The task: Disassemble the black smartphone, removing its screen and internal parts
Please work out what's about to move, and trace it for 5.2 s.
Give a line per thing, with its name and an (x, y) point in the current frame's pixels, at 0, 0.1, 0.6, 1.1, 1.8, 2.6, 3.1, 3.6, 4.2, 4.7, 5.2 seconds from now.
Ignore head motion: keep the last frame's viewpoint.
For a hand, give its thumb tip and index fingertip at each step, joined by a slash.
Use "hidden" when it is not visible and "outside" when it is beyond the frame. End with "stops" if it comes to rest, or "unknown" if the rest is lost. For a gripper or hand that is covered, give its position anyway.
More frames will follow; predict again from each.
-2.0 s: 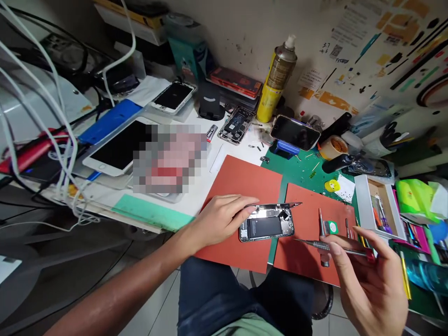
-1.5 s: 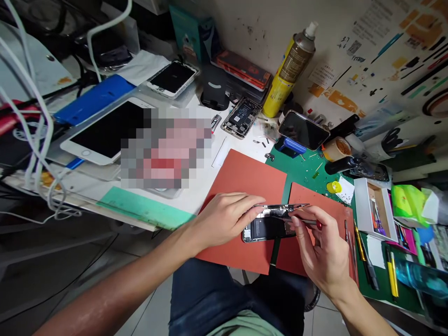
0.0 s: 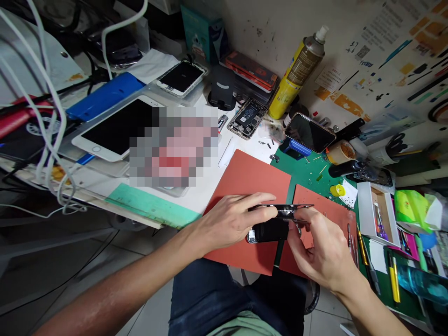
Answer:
red-capped precision screwdriver: (297, 221) (298, 220) (312, 222) (308, 219) (309, 219) (303, 213) (298, 216) (301, 218) (308, 220) (304, 218) (295, 212)
left hand: (256, 210)/(274, 213) (256, 211)/(272, 215) (262, 218)/(273, 216) stops
right hand: (293, 223)/(291, 220) (293, 223)/(293, 220) (305, 221)/(311, 217) (310, 216)/(321, 215) (303, 218)/(306, 213) (297, 215)/(297, 213) (293, 215)/(292, 219) (294, 217)/(296, 218) (314, 216)/(326, 221) (308, 214)/(317, 217) (307, 217)/(298, 209)

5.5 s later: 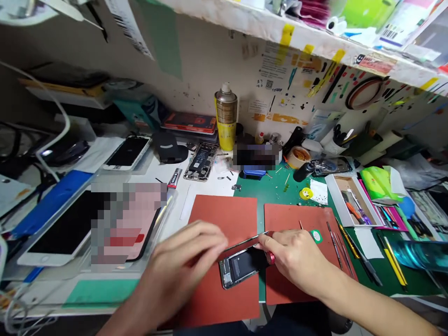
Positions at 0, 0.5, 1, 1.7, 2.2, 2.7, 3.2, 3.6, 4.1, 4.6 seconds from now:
black smartphone with opened screen: (244, 262) (249, 253) (249, 251) (246, 260) (244, 265) (233, 269) (233, 268) (232, 269) (232, 269) (229, 270)
red-capped precision screwdriver: (270, 256) (269, 266) (268, 266) (269, 254) (289, 279) (257, 259) (255, 258) (256, 258) (250, 259) (246, 260)
left hand: (223, 241)/(228, 247) (258, 190)/(256, 193) (256, 192)/(252, 195) (222, 262)/(235, 243) (218, 259)/(234, 246) (217, 261)/(234, 247) (218, 261)/(234, 245) (218, 261)/(234, 247) (219, 260)/(235, 246) (214, 264)/(229, 248)
right hand: (276, 242)/(259, 245) (268, 252)/(264, 252) (267, 252)/(262, 248) (275, 237)/(259, 237) (291, 271)/(291, 251) (255, 261)/(249, 252) (253, 261)/(246, 251) (253, 261)/(248, 250) (248, 261)/(246, 267) (246, 266)/(241, 267)

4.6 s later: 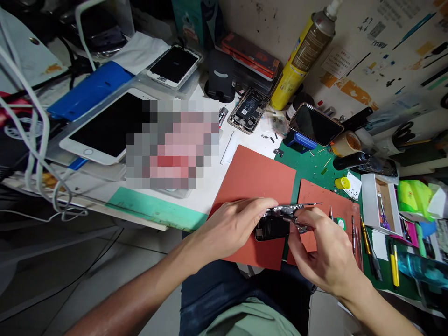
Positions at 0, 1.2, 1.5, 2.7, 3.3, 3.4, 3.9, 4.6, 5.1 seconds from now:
black smartphone with opened screen: (277, 224) (280, 225) (285, 223) (292, 220) (292, 223) (291, 221) (290, 223) (281, 224) (277, 223)
red-capped precision screwdriver: (297, 220) (311, 224) (364, 256) (315, 237) (322, 216) (351, 208) (327, 211) (319, 209) (319, 209)
left hand: (260, 214)/(277, 205) (265, 220)/(275, 221) (265, 220)/(275, 221) unknown
right hand: (294, 226)/(293, 224) (322, 223)/(327, 223) (348, 235)/(343, 218) (313, 225)/(300, 213) (322, 211)/(313, 203) (337, 211)/(331, 200) (322, 219)/(322, 212) (289, 229)/(288, 231) (287, 229)/(289, 233)

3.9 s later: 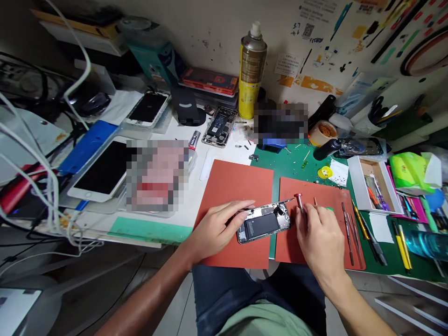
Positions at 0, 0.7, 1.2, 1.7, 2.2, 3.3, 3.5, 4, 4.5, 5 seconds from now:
black smartphone with opened screen: (264, 223) (251, 225) (249, 225) (247, 225) (247, 225) (265, 220) (266, 221) (263, 222) stops
red-capped precision screwdriver: (300, 204) (289, 205) stops
left hand: (244, 212)/(255, 203) (245, 213)/(255, 204) (244, 213)/(255, 202) (245, 214)/(256, 203) (245, 213)/(255, 203) (245, 239)/(261, 221) (245, 239)/(260, 217) (248, 238)/(259, 211) stops
right hand: (299, 213)/(299, 206) (266, 228)/(267, 231) (265, 229)/(268, 233) (263, 228)/(265, 228) (265, 226)/(266, 225) (280, 195)/(277, 189) (289, 234)/(279, 200) (281, 230)/(271, 206) (284, 230)/(271, 205) (285, 229)/(271, 206)

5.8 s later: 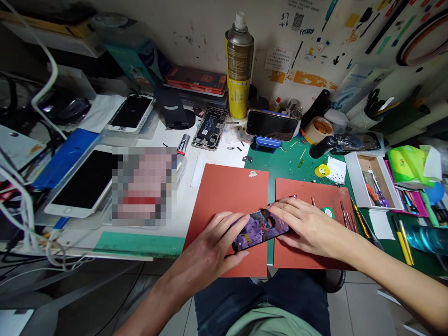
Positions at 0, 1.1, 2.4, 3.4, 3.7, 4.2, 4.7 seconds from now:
right hand: (281, 234)/(266, 212) (276, 236)/(255, 210) (270, 239)/(253, 211) (271, 237)/(256, 210) (272, 237)/(256, 209) (275, 237)/(264, 210) (290, 253)/(278, 243)

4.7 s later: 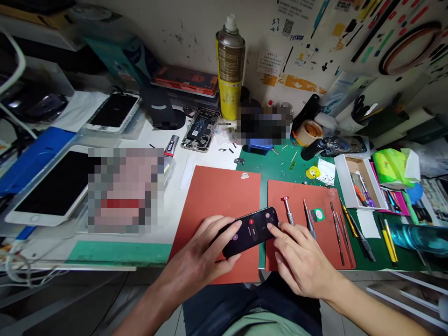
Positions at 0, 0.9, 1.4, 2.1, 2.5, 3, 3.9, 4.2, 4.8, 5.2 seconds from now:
black smartphone with opened screen: (251, 232) (253, 231) (252, 230) (253, 230) (253, 230) (252, 231) (255, 230) (252, 231) (266, 217) (269, 228)
left hand: (231, 245)/(242, 226) (231, 245)/(243, 221) (232, 246)/(244, 221) (234, 245)/(247, 216) (232, 223)/(242, 205) (232, 223)/(248, 206) (232, 228)/(251, 211) (229, 231)/(250, 224) (260, 220)/(262, 218) (265, 218)/(264, 218)
right hand: (282, 256)/(270, 246) (279, 233)/(263, 211) (280, 233)/(260, 208) (280, 233)/(263, 203) (296, 205)/(289, 205) (278, 218)/(272, 211) (271, 211)/(271, 230) (268, 213)/(267, 229) (272, 219)/(260, 219) (300, 229)/(290, 226)

